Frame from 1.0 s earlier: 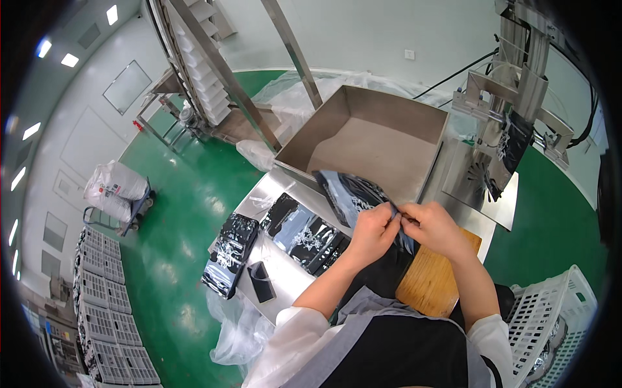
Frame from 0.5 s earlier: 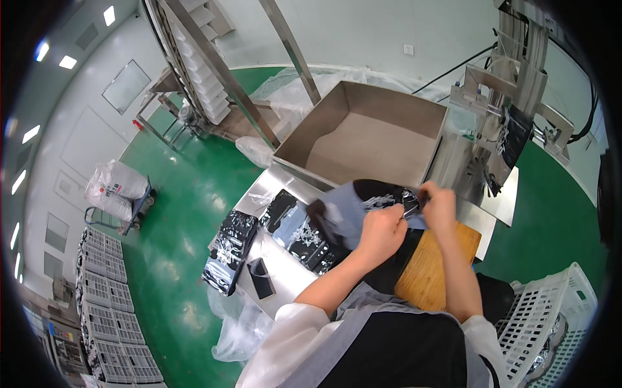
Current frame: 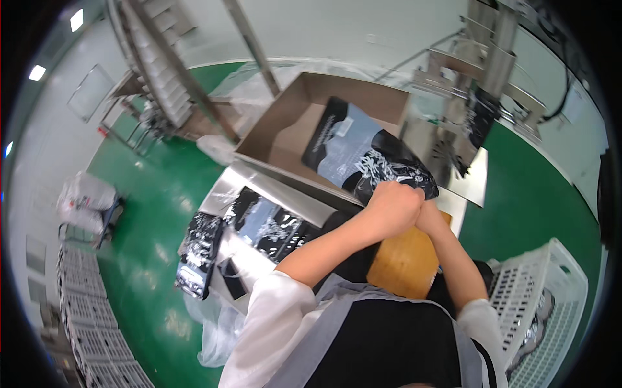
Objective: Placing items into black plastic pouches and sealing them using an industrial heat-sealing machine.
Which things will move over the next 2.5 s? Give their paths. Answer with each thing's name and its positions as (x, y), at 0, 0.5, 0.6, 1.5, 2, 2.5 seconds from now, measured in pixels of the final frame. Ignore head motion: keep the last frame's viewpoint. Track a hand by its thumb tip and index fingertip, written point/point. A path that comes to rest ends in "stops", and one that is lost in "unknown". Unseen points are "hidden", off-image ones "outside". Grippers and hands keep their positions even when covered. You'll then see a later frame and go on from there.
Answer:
empty black plastic pouch: (365, 157) (413, 199) (417, 192) (462, 203) (475, 237) (465, 193)
filled black plastic pouch: (474, 128) (474, 128) (474, 128) (474, 128) (474, 128) (464, 137)
left hand: (412, 204)/(407, 203) (446, 266)/(445, 260) (438, 237)/(436, 226) (422, 180)/(421, 190) (430, 110)/(432, 112) (447, 172)/(441, 141)
right hand: (399, 200)/(398, 186) (386, 181)/(389, 169) (399, 183)/(402, 172) (485, 238)/(493, 235) (511, 205)/(508, 203) (474, 133)/(481, 138)

